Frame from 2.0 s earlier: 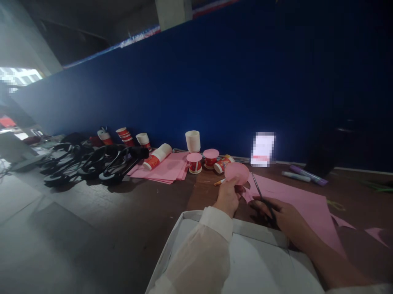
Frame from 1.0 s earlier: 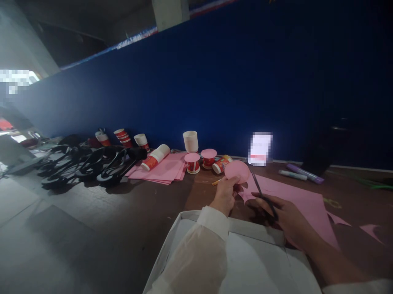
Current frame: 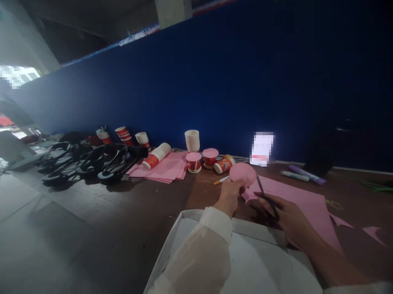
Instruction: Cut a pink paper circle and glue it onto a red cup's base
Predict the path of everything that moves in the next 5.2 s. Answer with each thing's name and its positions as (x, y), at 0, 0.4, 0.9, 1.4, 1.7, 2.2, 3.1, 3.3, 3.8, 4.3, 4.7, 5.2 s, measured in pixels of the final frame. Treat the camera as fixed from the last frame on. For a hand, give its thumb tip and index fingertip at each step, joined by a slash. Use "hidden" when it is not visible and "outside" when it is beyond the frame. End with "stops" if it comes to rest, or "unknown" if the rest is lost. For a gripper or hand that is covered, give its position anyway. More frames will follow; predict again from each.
right hand: (254, 200)/(253, 194) (255, 200)/(254, 194) (255, 199)/(254, 194) (256, 198)/(254, 194) (255, 197)/(254, 195) (257, 197)/(254, 190) (261, 194)/(257, 189) stops

